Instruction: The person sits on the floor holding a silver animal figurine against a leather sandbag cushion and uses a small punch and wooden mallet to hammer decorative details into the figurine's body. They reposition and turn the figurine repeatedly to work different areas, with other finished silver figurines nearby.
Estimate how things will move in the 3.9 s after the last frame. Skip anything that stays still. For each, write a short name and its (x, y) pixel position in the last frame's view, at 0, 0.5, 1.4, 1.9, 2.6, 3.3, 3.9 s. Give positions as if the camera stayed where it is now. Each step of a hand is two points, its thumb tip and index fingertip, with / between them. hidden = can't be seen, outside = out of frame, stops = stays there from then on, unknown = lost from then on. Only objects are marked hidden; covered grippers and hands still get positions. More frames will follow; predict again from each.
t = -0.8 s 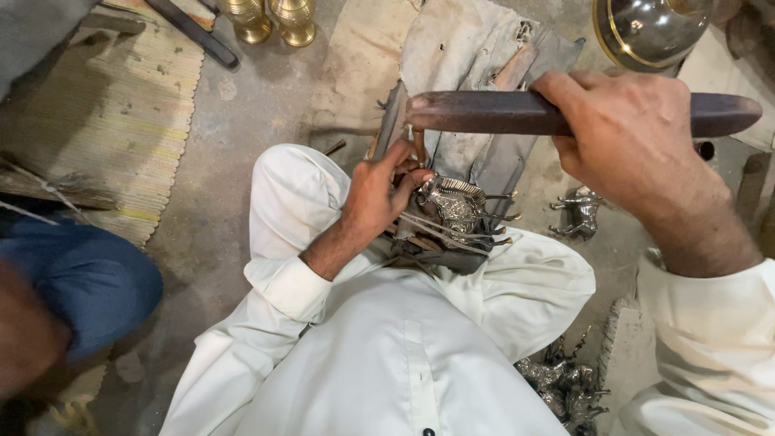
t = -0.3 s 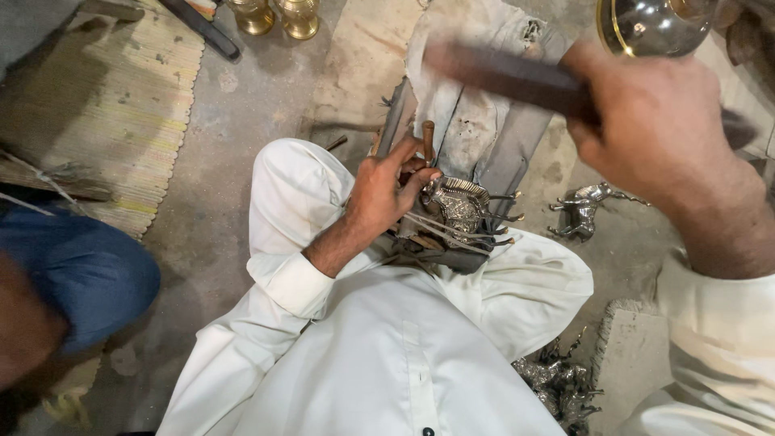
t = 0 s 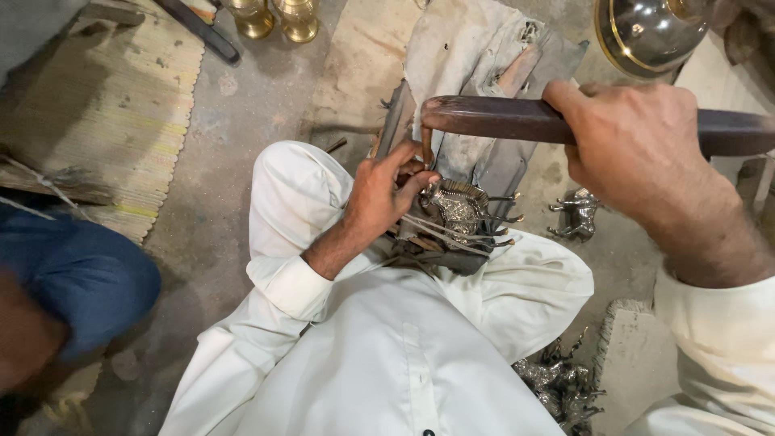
dark wooden mallet stick: (605, 125) (588, 117) (621, 130) (615, 138) (619, 132) (623, 125) (611, 122)
small rusty metal punch: (427, 151) (436, 154) (445, 159) (443, 156) (448, 153) (449, 151) (451, 157)
left hand: (433, 176)/(420, 158) (445, 170)/(437, 153) (437, 172)/(442, 151) (447, 172)/(438, 151) (449, 174)/(443, 151) (447, 176)/(445, 156) (447, 183)/(441, 165)
right hand: (586, 138)/(572, 109) (583, 130)/(578, 94) (600, 139)/(602, 110) (609, 145)/(598, 121) (606, 146)/(606, 121) (606, 134)/(612, 105) (602, 142)/(617, 114)

